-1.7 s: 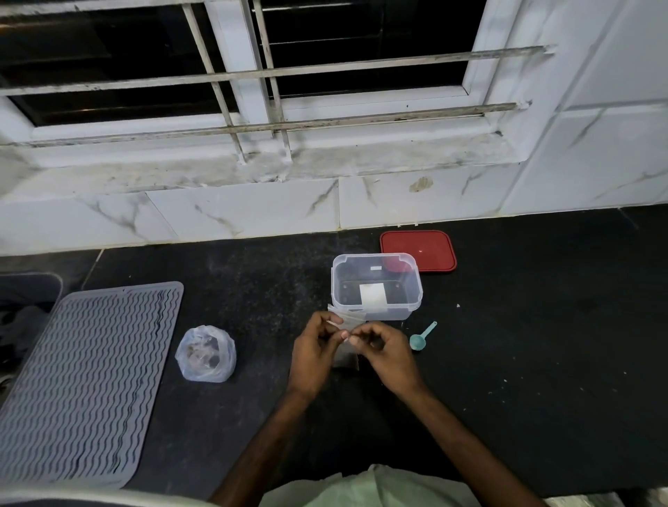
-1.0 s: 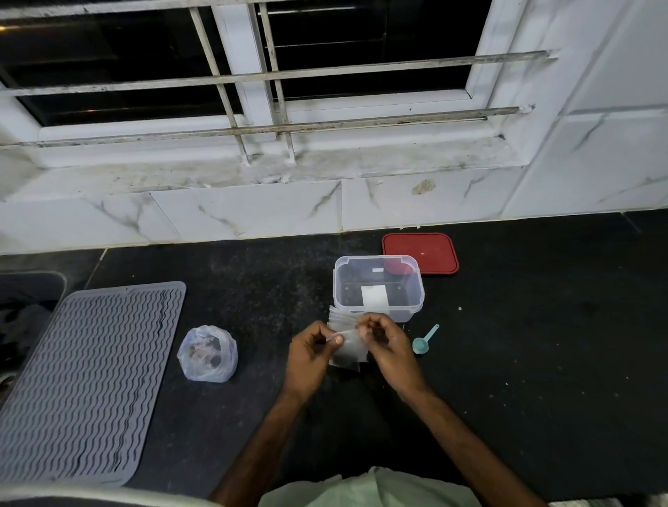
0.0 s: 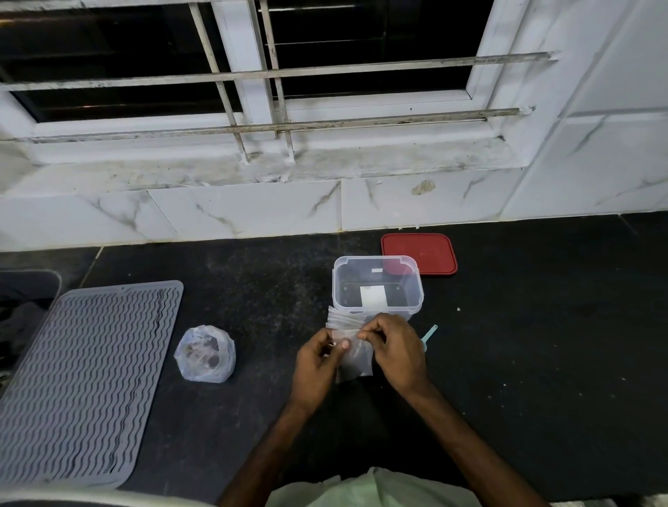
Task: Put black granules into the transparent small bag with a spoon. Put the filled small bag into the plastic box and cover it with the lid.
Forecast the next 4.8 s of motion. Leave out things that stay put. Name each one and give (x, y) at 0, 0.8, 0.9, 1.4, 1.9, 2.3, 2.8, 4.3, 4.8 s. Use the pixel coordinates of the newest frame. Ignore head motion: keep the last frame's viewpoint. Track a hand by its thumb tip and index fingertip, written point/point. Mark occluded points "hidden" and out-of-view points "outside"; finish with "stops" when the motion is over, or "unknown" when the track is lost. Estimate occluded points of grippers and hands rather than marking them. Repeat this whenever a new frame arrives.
small transparent bag with black granules: (355, 355) (360, 283) (358, 288) (355, 290) (388, 267) (370, 291) (381, 288) hidden hidden
stack of small transparent bags: (343, 323) (343, 323) (343, 323) (343, 323) (343, 323) (344, 330) (339, 309) (385, 269) (392, 258)
left hand: (344, 341)/(349, 339) (331, 314)/(323, 304) (333, 328)/(322, 314) (332, 330)/(331, 331) (345, 275)/(341, 270) (349, 343)/(338, 321) (346, 317)/(340, 315) (371, 295)/(364, 272) (369, 279)/(359, 259)
right hand: (361, 333)/(363, 335) (369, 277)/(371, 281) (364, 283)/(366, 284) (359, 273)/(364, 275) (393, 263)/(395, 269) (387, 282)/(393, 272) (349, 306)/(355, 307) (390, 297)/(395, 269) (427, 251)/(423, 243)

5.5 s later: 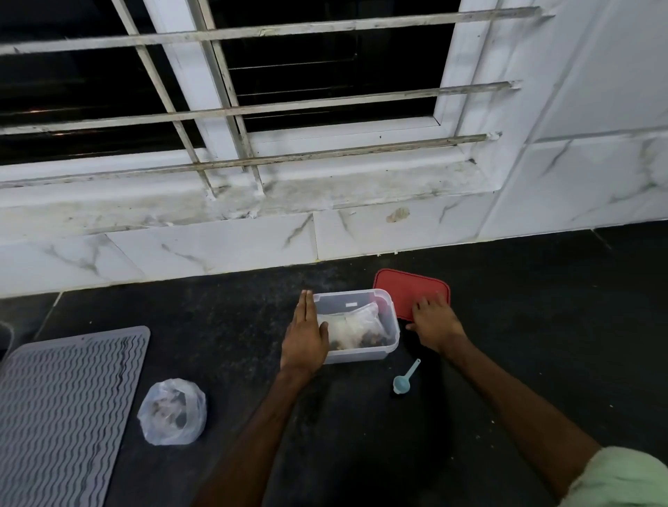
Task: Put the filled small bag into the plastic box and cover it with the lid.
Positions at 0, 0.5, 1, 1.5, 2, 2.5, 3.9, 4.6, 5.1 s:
clear plastic box: (353, 326) (352, 331) (351, 340) (352, 352) (351, 362) (360, 370) (354, 347) stops
red plastic lid: (411, 294) (418, 290) (378, 307) (351, 324) (351, 335) (345, 343) (351, 329) (350, 317) (350, 317)
left hand: (328, 320)/(308, 291) (329, 318)/(310, 293) (308, 309)/(317, 304) (313, 313)/(311, 303) (314, 314)/(312, 305) (310, 319)/(305, 314) (350, 327)/(334, 293) (348, 316)/(332, 283) (349, 309)/(333, 278)
right hand: (412, 323)/(419, 306) (436, 303)/(433, 284) (370, 274)/(368, 276) (346, 290)/(344, 292) (339, 315)/(352, 297) (334, 319)/(351, 300) (368, 304)/(386, 292) (367, 289)/(372, 266) (415, 382)/(412, 379)

